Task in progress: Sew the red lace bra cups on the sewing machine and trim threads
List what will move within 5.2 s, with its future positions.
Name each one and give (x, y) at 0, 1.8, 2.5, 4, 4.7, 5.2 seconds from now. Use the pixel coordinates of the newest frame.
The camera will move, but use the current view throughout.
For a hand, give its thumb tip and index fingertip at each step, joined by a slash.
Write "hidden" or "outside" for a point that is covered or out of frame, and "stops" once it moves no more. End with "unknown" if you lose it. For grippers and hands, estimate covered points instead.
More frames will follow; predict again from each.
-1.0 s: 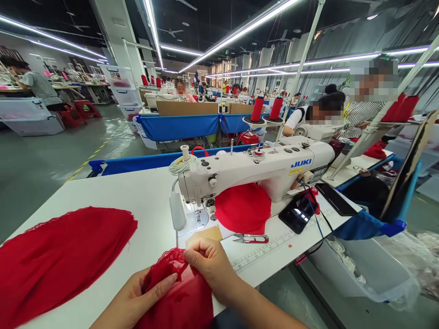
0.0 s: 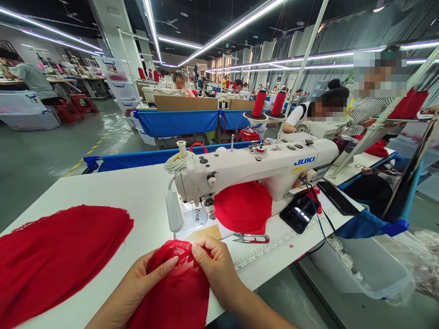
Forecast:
red lace bra cup: (175, 288) (169, 317) (187, 273) (192, 310) (185, 311) (186, 315)
left hand: (183, 254)/(185, 253) (176, 291)/(183, 280) (99, 315)/(131, 270) (162, 264)/(164, 270) (166, 269)/(171, 245) (162, 270)/(173, 259)
right hand: (190, 244)/(193, 260) (197, 243)/(191, 244) (234, 236)/(226, 227) (211, 311)/(212, 286) (203, 299)/(202, 280) (198, 287)/(205, 267)

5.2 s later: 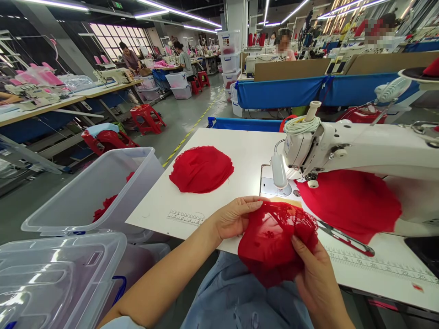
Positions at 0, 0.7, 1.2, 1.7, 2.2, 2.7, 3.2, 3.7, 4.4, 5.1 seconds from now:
red lace bra cup: (276, 241) (275, 241) (272, 242) (261, 230) (256, 227) (254, 228) (263, 223) (263, 222) (265, 228) (268, 229)
left hand: (265, 203)/(269, 201) (269, 198)/(275, 210) (277, 195)/(274, 206) (268, 178)/(261, 191) (259, 170)/(252, 184) (257, 165)/(250, 181) (263, 170)/(254, 185) (261, 168)/(253, 184) (256, 181)/(263, 196) (270, 193)/(269, 199)
right hand: (292, 231)/(292, 222) (294, 224)/(290, 218) (291, 226)/(285, 221) (270, 224)/(264, 223) (262, 225)/(262, 238) (255, 234)/(258, 250) (270, 216)/(264, 212) (268, 212)/(262, 218) (275, 205)/(269, 201) (277, 203)/(269, 209)

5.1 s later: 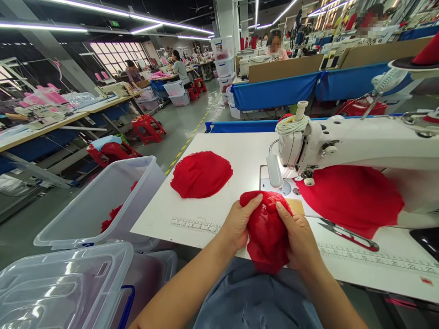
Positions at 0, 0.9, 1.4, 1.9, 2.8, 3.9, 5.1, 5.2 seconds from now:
red lace bra cup: (267, 229) (260, 223) (260, 224) (260, 220) (266, 221) (263, 218) (252, 211) (256, 211)
left hand: (266, 194)/(266, 200) (258, 181)/(255, 190) (251, 182)/(250, 187) (257, 183)/(256, 191) (263, 200)/(271, 196) (268, 188)/(266, 193) unknown
right hand: (274, 203)/(268, 209) (262, 212)/(258, 211) (265, 217)/(263, 217) (269, 209)/(261, 210) (273, 203)/(273, 202) (272, 202)/(264, 200) (258, 232)/(254, 228) (264, 231)/(259, 228)

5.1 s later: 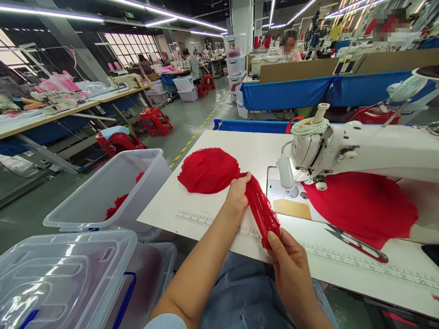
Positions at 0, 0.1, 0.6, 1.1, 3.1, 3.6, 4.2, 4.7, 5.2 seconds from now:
red lace bra cup: (261, 210) (263, 211) (282, 218) (289, 215) (268, 211) (281, 222) (275, 212) (268, 204) (266, 204)
right hand: (267, 232)/(261, 228) (272, 231)/(266, 228) (310, 222)/(286, 213) (294, 210)/(294, 203) (277, 221)/(268, 225) (284, 212)/(282, 215) (297, 204)/(289, 220) (272, 208)/(269, 215) (274, 215)/(280, 235)

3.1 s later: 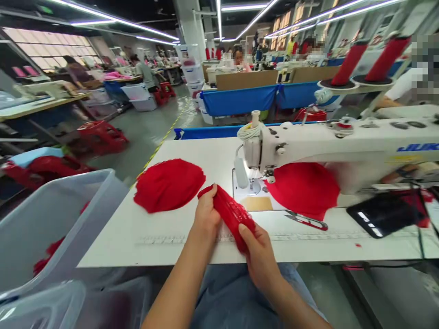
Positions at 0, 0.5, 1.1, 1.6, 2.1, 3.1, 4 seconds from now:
red lace bra cup: (232, 215) (241, 223) (236, 215) (230, 208) stops
left hand: (217, 184)/(214, 188) (234, 205)/(236, 206) (237, 196)/(237, 194) (230, 186)/(226, 194) (229, 184)/(224, 192) (232, 187)/(228, 194) (243, 201)/(236, 197)
right hand: (237, 224)/(232, 229) (242, 213)/(243, 215) (253, 202)/(250, 219) (233, 212)/(233, 218) (234, 218)/(244, 236) (237, 211)/(243, 224) (252, 209)/(248, 207)

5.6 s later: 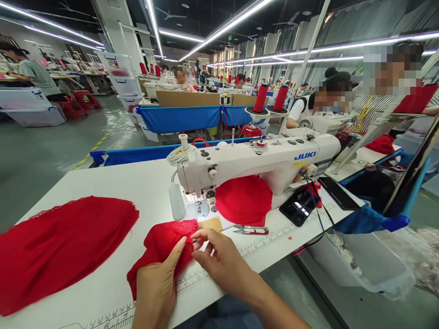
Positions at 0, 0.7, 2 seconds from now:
red and silver thread snips: (251, 229) (249, 241) (210, 239)
left hand: (189, 240)/(166, 267) (188, 237)/(174, 247) (185, 242)/(182, 237)
right hand: (195, 254)/(189, 248) (252, 242)/(250, 237) (212, 244)/(206, 232)

